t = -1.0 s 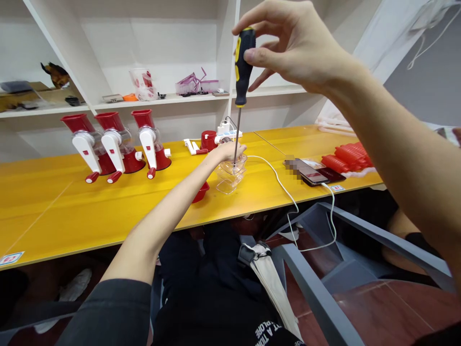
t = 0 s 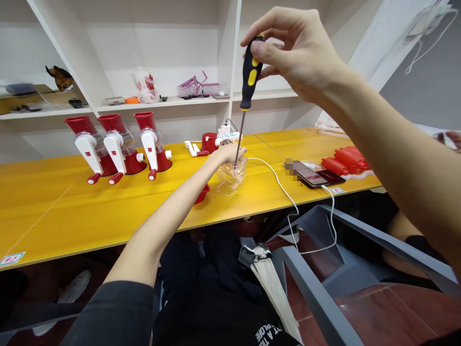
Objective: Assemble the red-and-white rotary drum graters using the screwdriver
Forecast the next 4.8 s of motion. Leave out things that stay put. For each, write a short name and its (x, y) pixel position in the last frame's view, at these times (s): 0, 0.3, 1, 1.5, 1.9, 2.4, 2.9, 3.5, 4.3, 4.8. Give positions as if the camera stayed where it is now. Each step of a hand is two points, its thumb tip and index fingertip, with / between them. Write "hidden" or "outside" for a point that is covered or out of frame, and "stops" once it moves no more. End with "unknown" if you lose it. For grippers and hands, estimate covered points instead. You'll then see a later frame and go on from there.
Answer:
right hand: (249, 54)/(244, 43) (257, 52)/(238, 41) (255, 50)/(247, 38) (257, 49)/(246, 38) (256, 37)/(241, 40) (257, 35)/(242, 39) (258, 42)/(246, 39) (252, 51)/(244, 40) (250, 39)/(242, 45) (251, 47)/(244, 41)

